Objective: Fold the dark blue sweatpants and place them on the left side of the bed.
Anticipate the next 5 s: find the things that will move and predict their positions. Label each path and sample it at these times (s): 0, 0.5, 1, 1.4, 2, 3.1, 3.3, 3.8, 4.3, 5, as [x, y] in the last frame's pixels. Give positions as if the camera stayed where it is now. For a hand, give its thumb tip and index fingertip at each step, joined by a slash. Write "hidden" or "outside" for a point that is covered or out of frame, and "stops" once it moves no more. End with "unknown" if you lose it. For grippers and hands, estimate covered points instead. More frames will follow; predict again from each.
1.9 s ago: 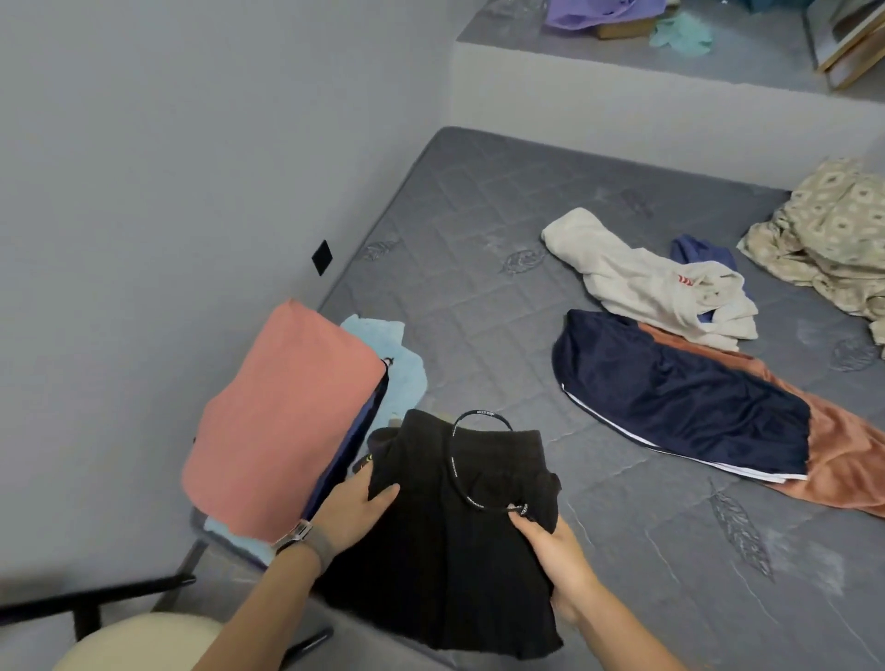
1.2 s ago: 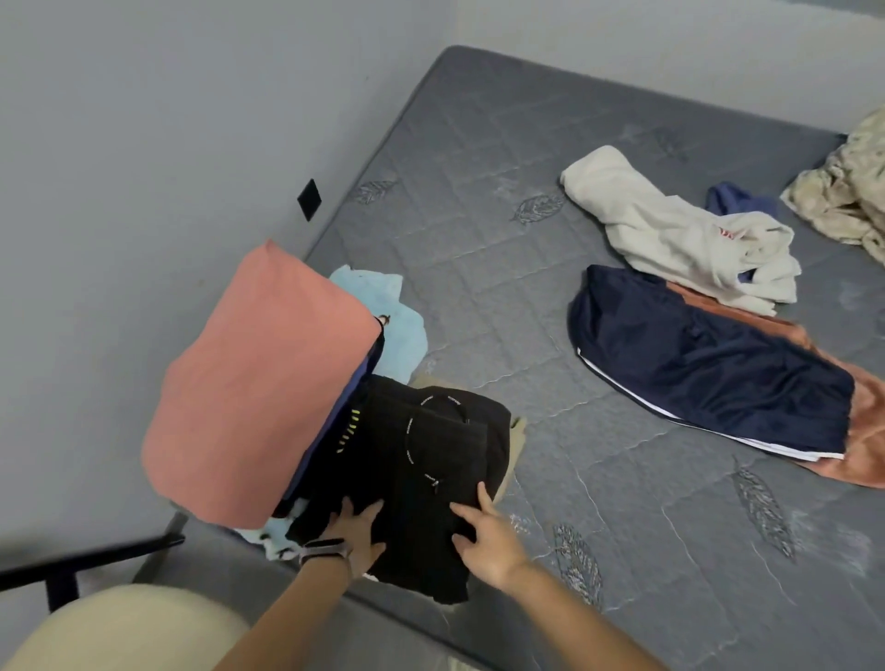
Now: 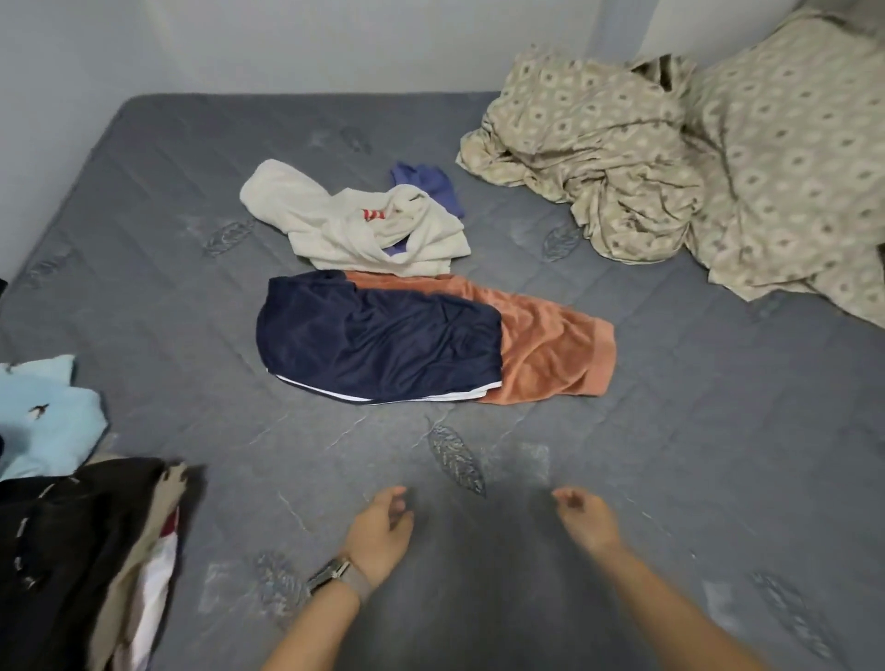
navy sweatpants with white stripes: [378, 340] [378, 340] [392, 344] [391, 414] [372, 606] outside outside outside outside outside
left hand: [404, 520]/[402, 498] [428, 469]/[421, 453] [424, 479]/[421, 464] [423, 483]/[436, 497] outside/[322, 630] unknown
right hand: [562, 514]/[555, 504] [499, 411]/[514, 376] [465, 397]/[464, 387] [419, 536]/[438, 566] outside outside outside unknown

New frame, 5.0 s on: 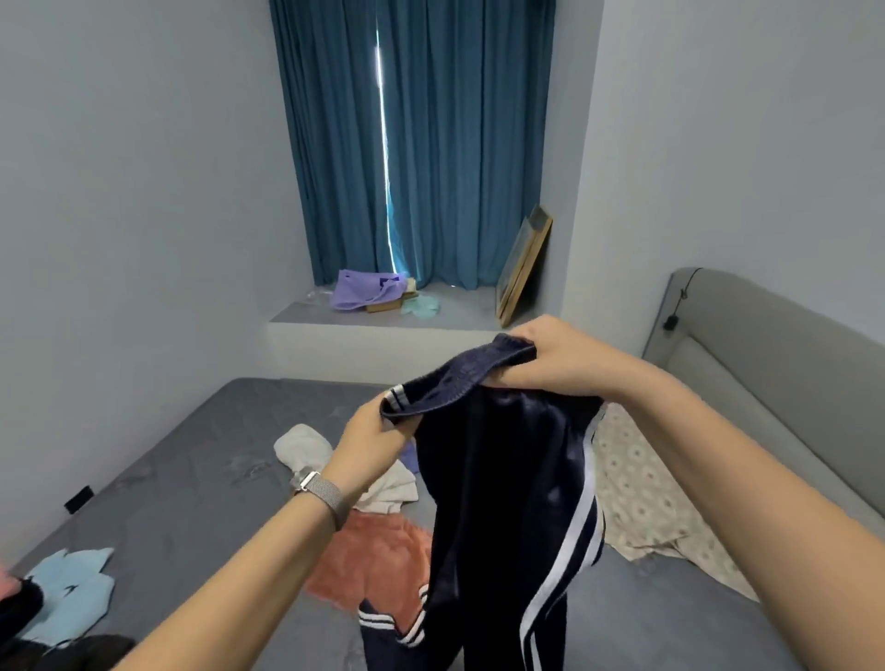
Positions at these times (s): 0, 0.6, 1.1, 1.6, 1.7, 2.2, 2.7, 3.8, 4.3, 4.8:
navy sweatpants with white stripes: [501, 505] [480, 491] [478, 408] [475, 580] [457, 645] outside [467, 584] [457, 522] [443, 445] [473, 505]
left hand: [427, 403]/[429, 390] [404, 380]/[393, 373] [382, 263]/[385, 272] [402, 566]/[394, 575] outside outside [478, 587]/[479, 604] [459, 505]/[440, 463] [380, 398]/[389, 392] [435, 619]/[443, 619]
right hand: [482, 380]/[503, 376] [558, 353]/[563, 348] [555, 268]/[545, 221] [549, 570]/[550, 554] outside [535, 670]/outside [463, 603]/[460, 572] [459, 414]/[464, 403] [523, 327]/[521, 338] [481, 352]/[475, 361]

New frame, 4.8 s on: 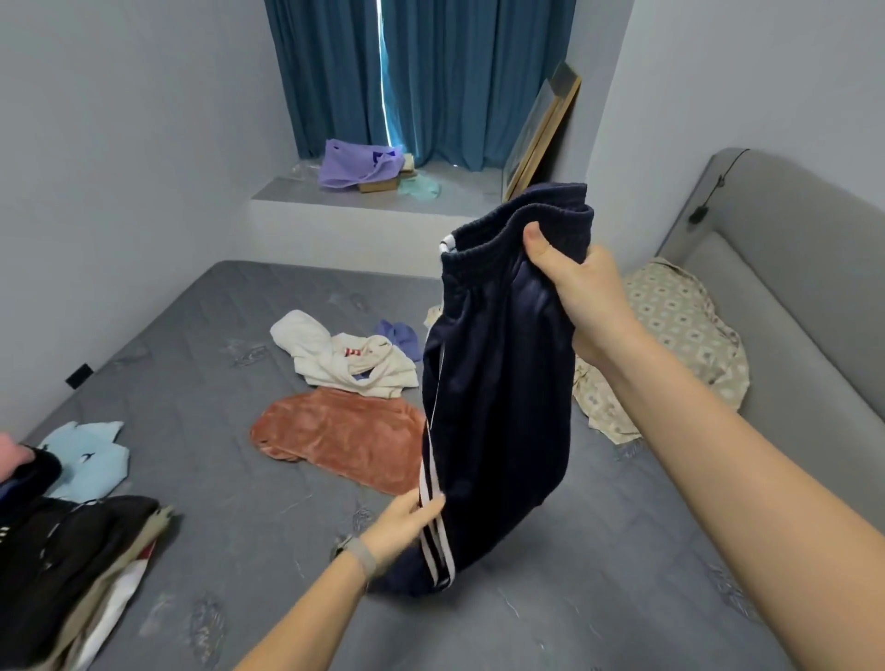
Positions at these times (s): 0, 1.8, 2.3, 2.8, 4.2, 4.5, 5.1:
navy sweatpants with white stripes: [495, 401] [490, 421] [466, 370] [462, 504] [459, 471] [467, 430] [478, 410]
left hand: [446, 501]/[452, 500] [487, 356]/[507, 357] [436, 234]/[455, 243] [410, 417]/[432, 438] [399, 414]/[393, 381] [403, 382]/[403, 337] [398, 408]/[405, 395]
right hand: [525, 225]/[516, 237] [570, 371]/[522, 390] unknown

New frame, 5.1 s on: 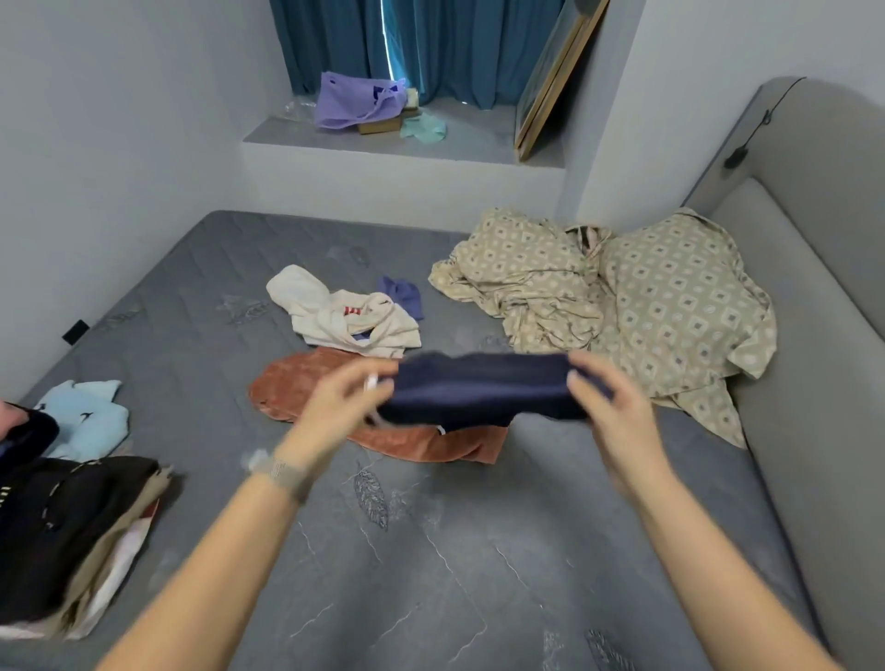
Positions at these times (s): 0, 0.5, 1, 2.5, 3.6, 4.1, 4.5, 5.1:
navy sweatpants with white stripes: [481, 389] [461, 563] [462, 562] [464, 522] [460, 573] [477, 617] [487, 605] outside
left hand: [390, 384]/[398, 370] [393, 655]/[392, 632] [399, 639]/[395, 638] [435, 519]/[407, 534] [398, 575]/[411, 594] [390, 587]/[418, 563] [379, 570]/[404, 527] outside
right hand: [566, 377]/[566, 355] [526, 648]/[522, 640] [530, 635]/[531, 627] [482, 534]/[518, 524] [489, 563]/[483, 546] [529, 563]/[525, 536] [546, 545]/[535, 497] outside/[172, 637]

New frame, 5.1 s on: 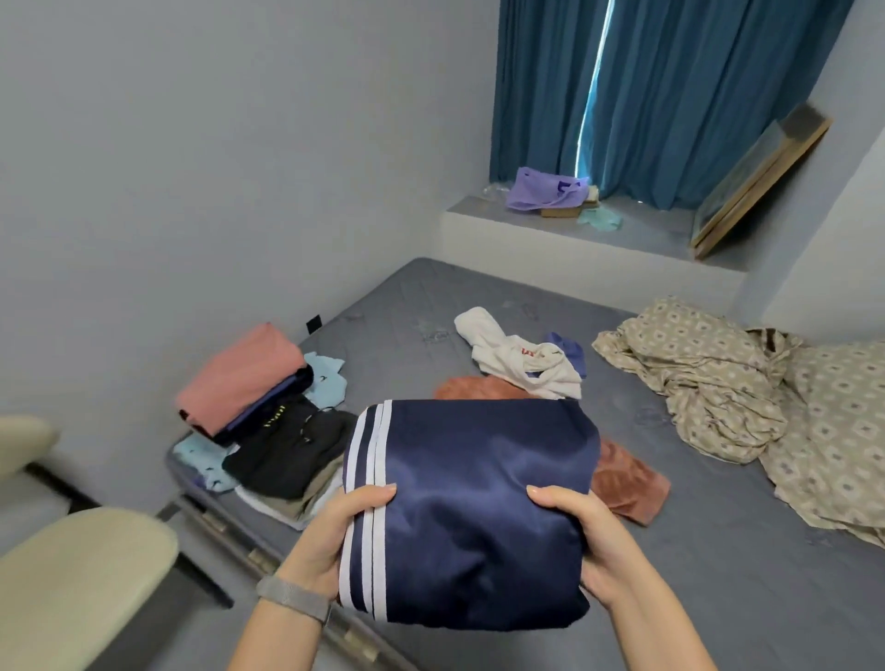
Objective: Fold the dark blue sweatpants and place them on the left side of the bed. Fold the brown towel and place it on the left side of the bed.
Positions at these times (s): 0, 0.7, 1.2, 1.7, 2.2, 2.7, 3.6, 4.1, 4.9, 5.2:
navy sweatpants with white stripes: [470, 512] [265, 494] [278, 433] [274, 408] [287, 410] [306, 434] [314, 428] stops
rust-brown fleece cloth: [619, 477] [619, 477] [619, 477] [619, 477] [619, 477] [619, 477] [619, 477] [619, 477] [508, 463] [454, 448]
left hand: [413, 508]/[420, 485] [197, 485]/[223, 496] [232, 420]/[243, 426] [249, 380]/[254, 379] [267, 398]/[269, 396] [292, 462]/[305, 430] [392, 440]/[397, 438] [396, 446]/[403, 440] [403, 467]/[421, 441] [386, 439]/[390, 398]
right hand: [520, 504]/[511, 472] [329, 435]/[309, 449] [321, 394]/[312, 408] [313, 390]/[311, 402] [315, 405]/[318, 416] [325, 452]/[326, 458] [486, 493]/[492, 497] [529, 464]/[525, 467] [480, 411]/[479, 405] [397, 383]/[408, 402]

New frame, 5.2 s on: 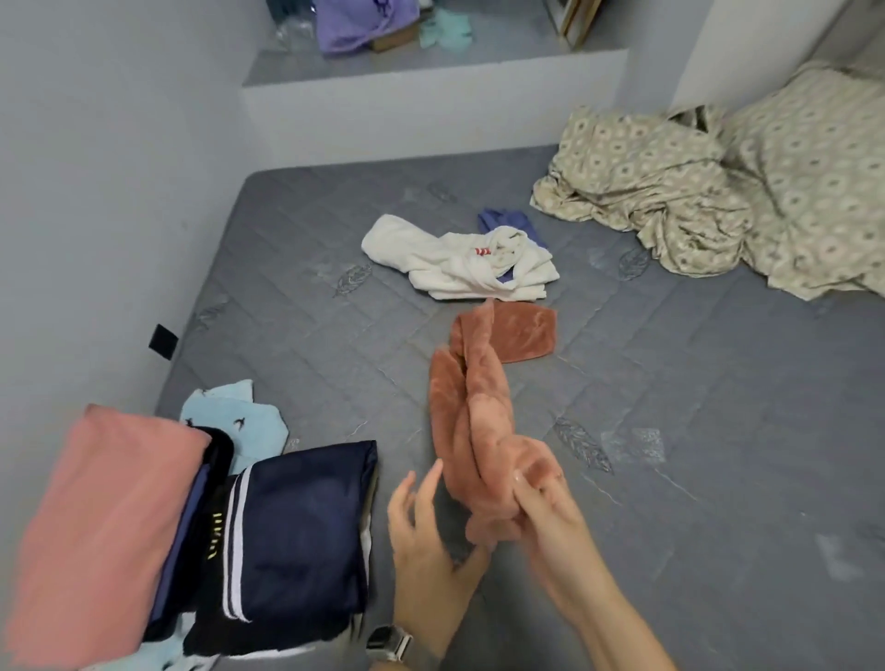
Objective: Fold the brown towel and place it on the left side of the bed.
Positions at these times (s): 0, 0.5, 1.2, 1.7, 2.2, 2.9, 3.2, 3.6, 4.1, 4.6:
rust-brown fleece cloth: [484, 415] [461, 587] [669, 511] [833, 504] [765, 384] [799, 358] [879, 373] [768, 410] [678, 267] [652, 340]
left hand: [497, 547]/[446, 465] [425, 576]/[428, 583] outside outside outside [834, 291]/[844, 275] [834, 430]/[796, 409] [647, 382]/[650, 375] [599, 161]/[619, 143] [591, 345]/[602, 329]
right hand: [501, 479]/[493, 464] outside/[480, 654] outside/[834, 583] outside outside outside outside outside outside outside

